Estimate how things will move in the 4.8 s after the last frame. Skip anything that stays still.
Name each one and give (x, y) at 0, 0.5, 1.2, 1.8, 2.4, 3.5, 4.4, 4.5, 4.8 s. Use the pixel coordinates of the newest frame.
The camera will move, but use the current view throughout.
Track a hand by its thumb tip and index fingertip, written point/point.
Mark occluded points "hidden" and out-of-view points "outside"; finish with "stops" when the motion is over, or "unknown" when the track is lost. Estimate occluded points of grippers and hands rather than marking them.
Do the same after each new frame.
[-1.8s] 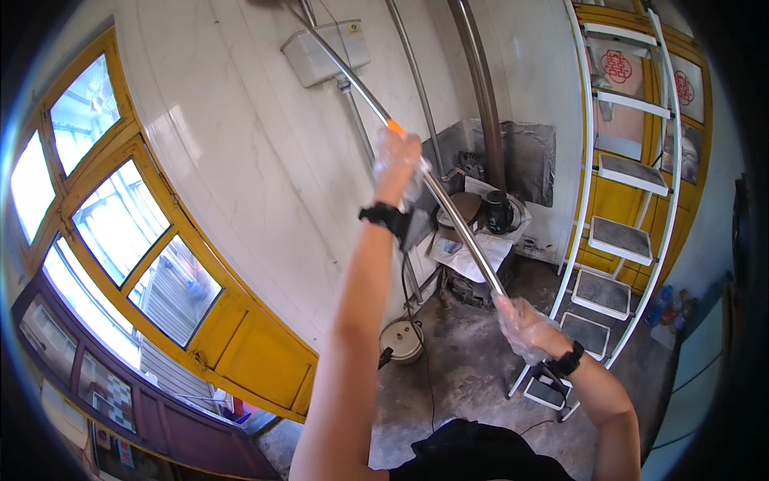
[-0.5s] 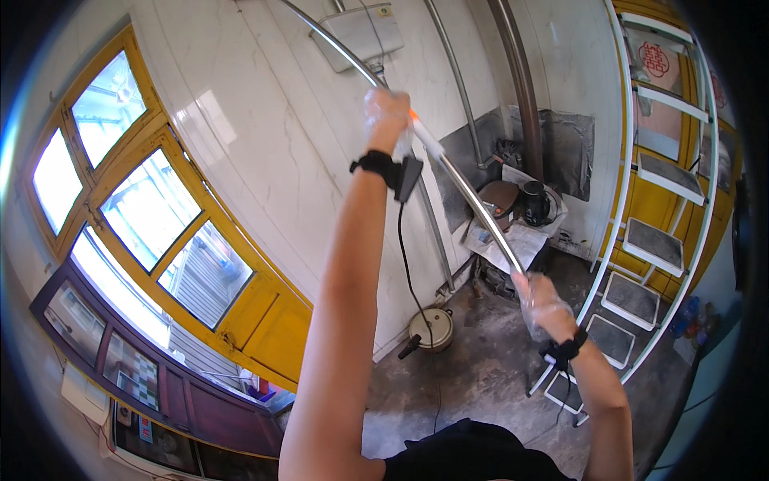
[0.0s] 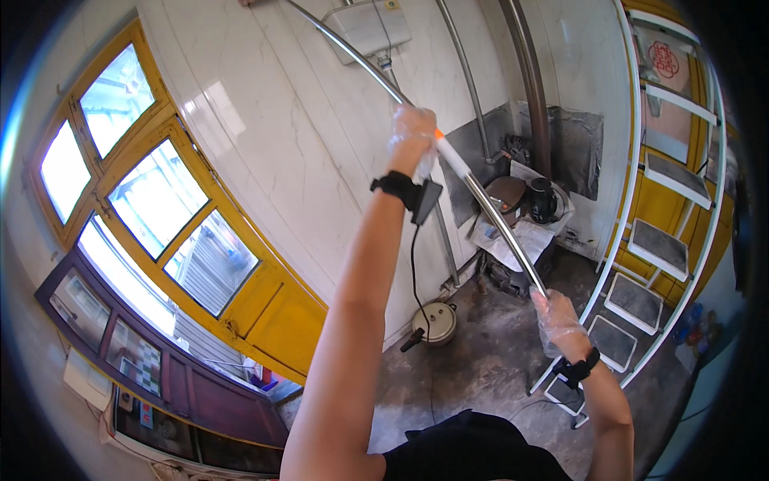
long-handled mop with pink head: (435, 133) (474, 216) (348, 170) (305, 247) (294, 244) (278, 293) (445, 379) (466, 377) (496, 358)
left hand: (426, 114)/(416, 122) (469, 192)/(457, 190) (365, 173)/(359, 171) (319, 257)/(316, 252) (311, 226)/(310, 218) (292, 294)/(285, 286) (458, 384)/(452, 380) (478, 387)/(468, 381) (510, 367)/(501, 356)
right hand: (533, 293)/(543, 305) (542, 350)/(547, 358) (404, 369)/(405, 391) (357, 412)/(351, 431) (328, 395)/(322, 418) (307, 432)/(306, 450) outside outside (490, 475)/(498, 473)

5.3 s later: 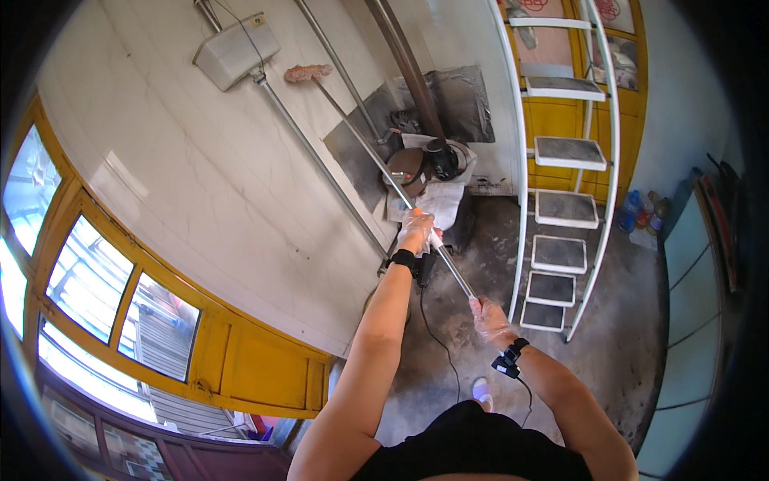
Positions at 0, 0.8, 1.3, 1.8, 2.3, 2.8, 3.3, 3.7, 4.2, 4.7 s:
long-handled mop with pink head: (416, 214) (350, 94) (374, 128) (382, 140) (385, 162) (385, 126) (363, 97) (367, 111) (397, 177) (429, 226)
left hand: (429, 217)/(425, 218) (371, 99)/(365, 106) (376, 129)/(371, 132) (373, 128)/(367, 130) (377, 148)/(369, 146) (380, 118)/(373, 118) (354, 86)/(342, 83) (368, 98)/(357, 96) (391, 168)/(387, 168) (432, 217)/(428, 219)
right hand: (472, 300)/(476, 308) (395, 163)/(398, 174) (412, 188)/(415, 193) (426, 195)/(432, 199) (426, 212)/(432, 216) (433, 180)/(440, 180) (411, 152)/(420, 154) (413, 163)/(419, 171) (433, 240)/(435, 244) (473, 284)/(478, 293)

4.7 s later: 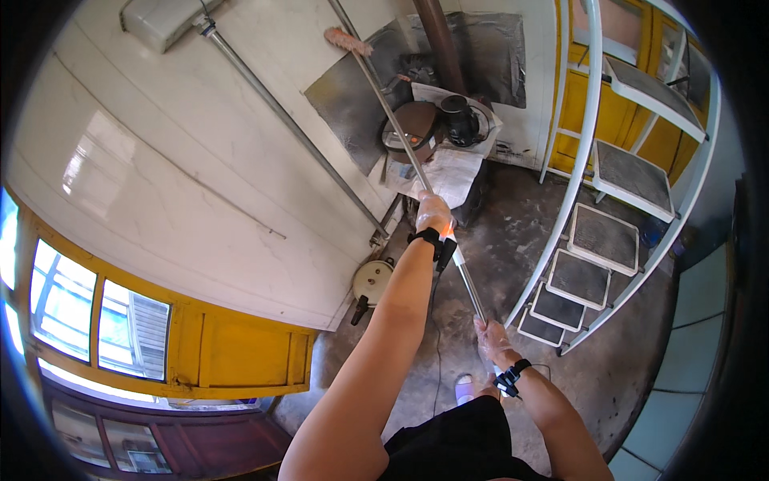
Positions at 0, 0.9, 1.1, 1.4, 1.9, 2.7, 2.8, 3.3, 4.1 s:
long-handled mop with pink head: (446, 228) (441, 175) (470, 249) (479, 222) (454, 214) (450, 196) (458, 226) (486, 271) (498, 273)
left hand: (453, 214)/(446, 215) (433, 164)/(424, 158) (465, 233)/(462, 232) (476, 201)/(471, 205) (451, 187)/(447, 190) (456, 182)/(439, 183) (458, 200)/(450, 206) (478, 233)/(477, 239) (492, 238)/(489, 243)
right hand: (480, 320)/(484, 328) (473, 280)/(481, 286) (500, 335)/(509, 340) (510, 315)/(519, 323) (491, 314)/(496, 317) (484, 274)/(487, 274) (489, 292)/(492, 298) (514, 333)/(521, 339) (537, 327)/(545, 328)

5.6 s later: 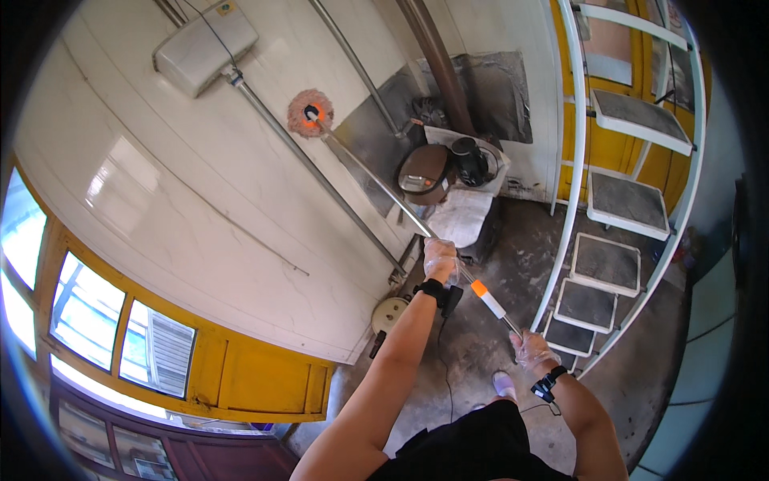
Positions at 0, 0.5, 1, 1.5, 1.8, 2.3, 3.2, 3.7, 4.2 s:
long-handled mop with pink head: (477, 286) (457, 192) (430, 118) (378, 60) (382, 73) (387, 122) (458, 254) (415, 167) (388, 69)
left hand: (453, 255)/(446, 254) (449, 160)/(449, 171) (421, 92)/(419, 99) (373, 49)/(375, 51) (370, 53)/(378, 62) (385, 106)/(371, 101) (450, 234)/(449, 238) (405, 139)/(403, 144) (370, 49)/(371, 52)
right hand: (514, 335)/(523, 339) (495, 246)/(501, 257) (468, 171)/(475, 184) (411, 110)/(425, 129) (419, 125)/(431, 138) (431, 174)/(437, 183) (489, 307)/(496, 320) (457, 229)/(469, 241) (444, 122)/(457, 133)

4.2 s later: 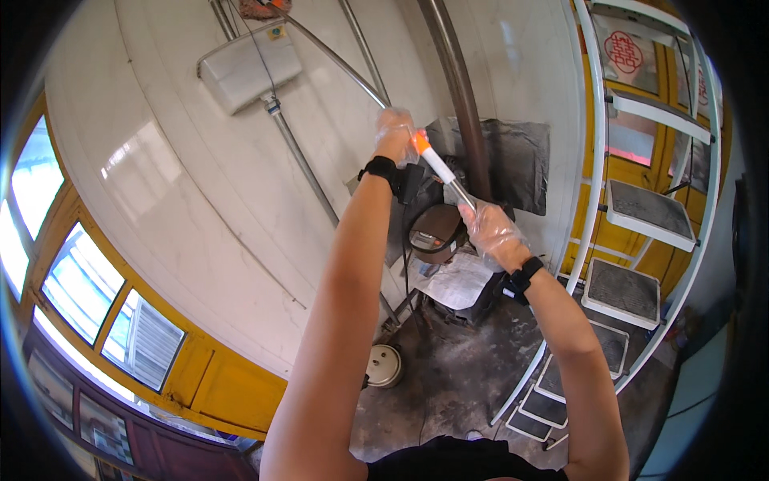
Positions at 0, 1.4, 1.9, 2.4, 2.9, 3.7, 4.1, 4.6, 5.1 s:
long-handled mop with pink head: (419, 141) (468, 325) (461, 312) (495, 340) (476, 296) (481, 234) (463, 204) (418, 101) (430, 181)
left hand: (406, 115)/(407, 118) (434, 279)/(432, 275) (415, 235)/(402, 238) (454, 272)/(450, 274) (472, 262)/(469, 264) (476, 198)/(474, 203) (456, 168)/(454, 169) (411, 77)/(412, 77) (430, 151)/(428, 154)
right hand: (462, 204)/(472, 215) (501, 379)/(512, 382) (495, 371)/(505, 375) (520, 390)/(530, 394) (497, 346)/(501, 367) (502, 300)/(505, 307) (492, 297)/(496, 303) (455, 187)/(461, 193) (454, 272)/(461, 274)

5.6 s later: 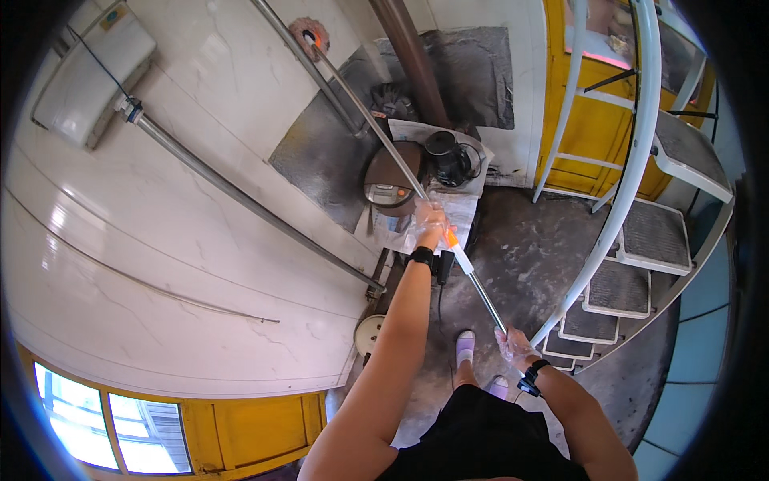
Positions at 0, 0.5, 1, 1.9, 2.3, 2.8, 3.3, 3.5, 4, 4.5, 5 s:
long-handled mop with pink head: (449, 238) (437, 214) (361, 56) (452, 208) (431, 178) (341, 11) (382, 103) (406, 162) (445, 202) (460, 231) (461, 243)
left hand: (438, 201)/(434, 204) (437, 185)/(429, 190) (351, 35)/(358, 39) (434, 167)/(420, 164) (407, 129)/(404, 135) outside (372, 76)/(355, 71) (391, 120)/(390, 128) (436, 179)/(423, 172) (444, 202)/(438, 200) (443, 209)/(430, 204)
right hand: (499, 335)/(502, 339) (480, 318)/(483, 325) (430, 166)/(440, 177) (502, 308)/(507, 315) (499, 287)/(503, 293) (437, 133)/(455, 142) (465, 233)/(478, 236) (479, 282)/(489, 284) (507, 312)/(501, 318) (513, 328)/(511, 332) (506, 339)/(510, 342)

